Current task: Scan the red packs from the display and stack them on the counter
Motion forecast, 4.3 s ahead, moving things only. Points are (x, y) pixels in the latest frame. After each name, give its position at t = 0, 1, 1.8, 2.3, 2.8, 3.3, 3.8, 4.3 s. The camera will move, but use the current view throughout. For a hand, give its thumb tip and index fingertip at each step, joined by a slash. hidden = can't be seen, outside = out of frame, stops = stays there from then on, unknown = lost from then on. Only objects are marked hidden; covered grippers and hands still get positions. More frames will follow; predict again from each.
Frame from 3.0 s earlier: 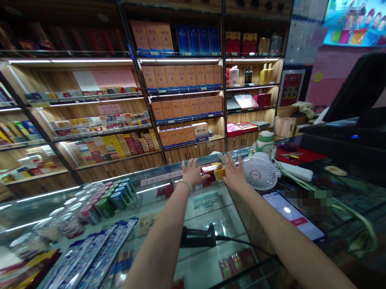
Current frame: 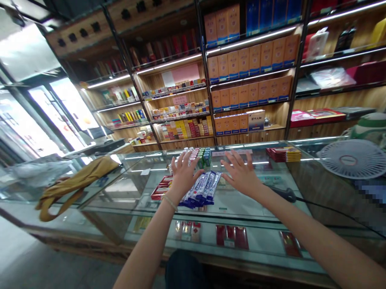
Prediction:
red and yellow pack: (161, 192) (161, 192) (161, 192) (163, 197) (164, 196) (167, 184) (194, 168) (219, 157)
left hand: (201, 170)/(199, 159) (156, 192)/(154, 178) (158, 204)/(160, 189) (157, 206)/(158, 191) (155, 208)/(157, 191) (161, 194)/(158, 178) (187, 175)/(181, 164) (210, 166)/(205, 153)
right hand: (221, 174)/(221, 162) (179, 194)/(182, 179) (170, 206)/(177, 187) (170, 202)/(178, 189) (171, 205)/(177, 189) (179, 190)/(181, 174) (205, 173)/(204, 160) (230, 163)/(229, 150)

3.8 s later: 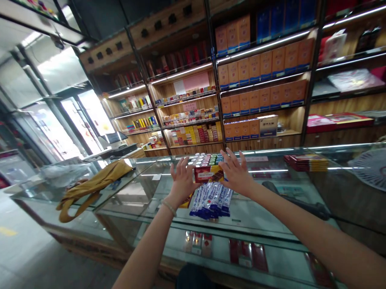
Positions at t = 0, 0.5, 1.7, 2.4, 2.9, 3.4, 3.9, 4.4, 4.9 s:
red and yellow pack: (209, 173) (237, 162) (266, 154) (270, 155) (264, 156) (284, 165) (271, 160) stops
left hand: (201, 181)/(195, 169) (225, 172)/(220, 158) (251, 162)/(247, 151) (262, 167)/(262, 152) (258, 164)/(256, 150) (278, 174)/(279, 158) (270, 171)/(264, 153) (260, 168)/(250, 146) (259, 171)/(259, 152)
right hand: (220, 179)/(219, 165) (248, 169)/(246, 155) (276, 161)/(275, 149) (274, 164)/(273, 152) (279, 162)/(276, 147) (271, 169)/(267, 153) (273, 167)/(272, 151) (274, 167)/(275, 153) (277, 166)/(274, 153)

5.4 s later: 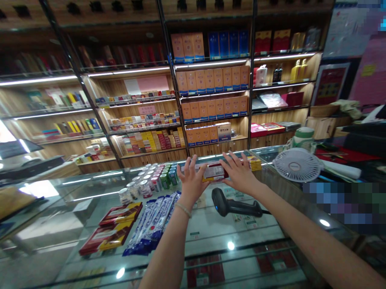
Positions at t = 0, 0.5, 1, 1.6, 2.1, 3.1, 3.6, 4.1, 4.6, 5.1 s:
black barcode scanner: (232, 206) (232, 206) (232, 206) (231, 200) (238, 196) (233, 198) (231, 203) stops
right hand: (222, 179)/(220, 162) (227, 199)/(223, 176) (228, 218)/(227, 198) (234, 205)/(231, 198) (239, 202)/(238, 191) (233, 203)/(233, 195) (228, 211)/(231, 198) (229, 190)/(226, 177) (223, 176)/(219, 162) (225, 175)/(225, 161)

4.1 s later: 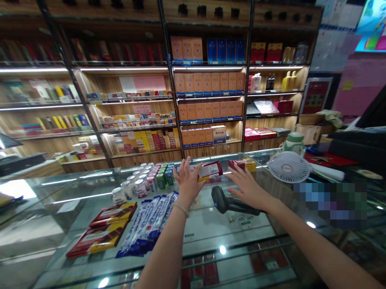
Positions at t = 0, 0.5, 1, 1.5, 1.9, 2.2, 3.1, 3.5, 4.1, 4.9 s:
red and yellow pack: (209, 171) (209, 173) (214, 168) (212, 171) (213, 171) (215, 175) (216, 170) (219, 169) (217, 170) (241, 156)
left hand: (204, 180)/(202, 166) (205, 182)/(202, 166) (208, 178)/(201, 161) (217, 177)/(212, 172) (219, 178)/(214, 176) (215, 176)/(214, 179) (208, 171)/(206, 169) (214, 181)/(205, 160) (210, 180)/(206, 164) (234, 166)/(230, 152)
right hand: (227, 189)/(224, 177) (220, 177)/(216, 163) (222, 175)/(223, 162) (218, 179)/(220, 165) (216, 181)/(216, 167) (213, 182)/(213, 168) (224, 176)/(226, 163) (227, 175)/(228, 162) (226, 176)/(227, 163) (250, 162)/(249, 150)

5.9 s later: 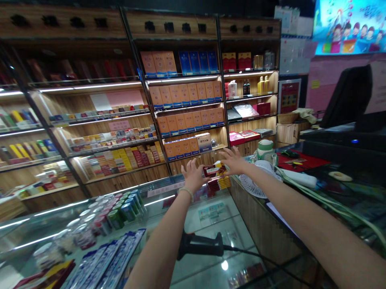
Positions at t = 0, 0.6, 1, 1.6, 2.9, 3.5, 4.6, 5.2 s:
red and yellow pack: (215, 169) (215, 173) (215, 176) (219, 182) stops
left hand: (211, 178)/(204, 168) (214, 182)/(206, 173) (214, 182)/(207, 176) (214, 182)/(207, 175) (182, 191)/(178, 175) (124, 221)/(123, 203) outside/(8, 277) outside
right hand: (223, 175)/(221, 164) (225, 177)/(221, 170) (224, 180)/(222, 174) (225, 182)/(220, 173) (198, 193)/(195, 179) (150, 220)/(152, 204) outside/(77, 260) outside/(70, 276)

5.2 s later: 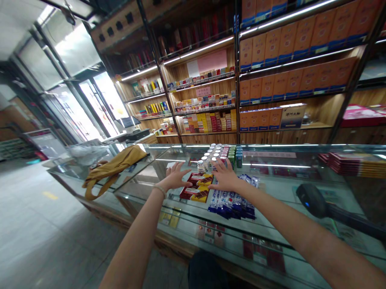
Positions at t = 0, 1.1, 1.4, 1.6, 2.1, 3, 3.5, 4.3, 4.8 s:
red and yellow pack: (200, 179) (209, 167) (220, 164) (229, 161) (253, 155) (287, 152) (296, 153) (302, 155) (302, 157)
left hand: (191, 186)/(191, 171) (200, 178)/(197, 162) (212, 172)/(206, 157) (220, 170)/(214, 155) (242, 166)/(236, 148) (274, 160)/(270, 145) (280, 160)/(279, 145) (313, 163)/(301, 161) (305, 159)/(300, 163)
right hand: (207, 186)/(212, 174) (219, 177)/(221, 163) (232, 171)/(232, 157) (241, 168)/(241, 155) (270, 162)/(268, 147) (306, 160)/(308, 145) (314, 162)/(317, 146) (308, 166)/(310, 151) (300, 165)/(303, 151)

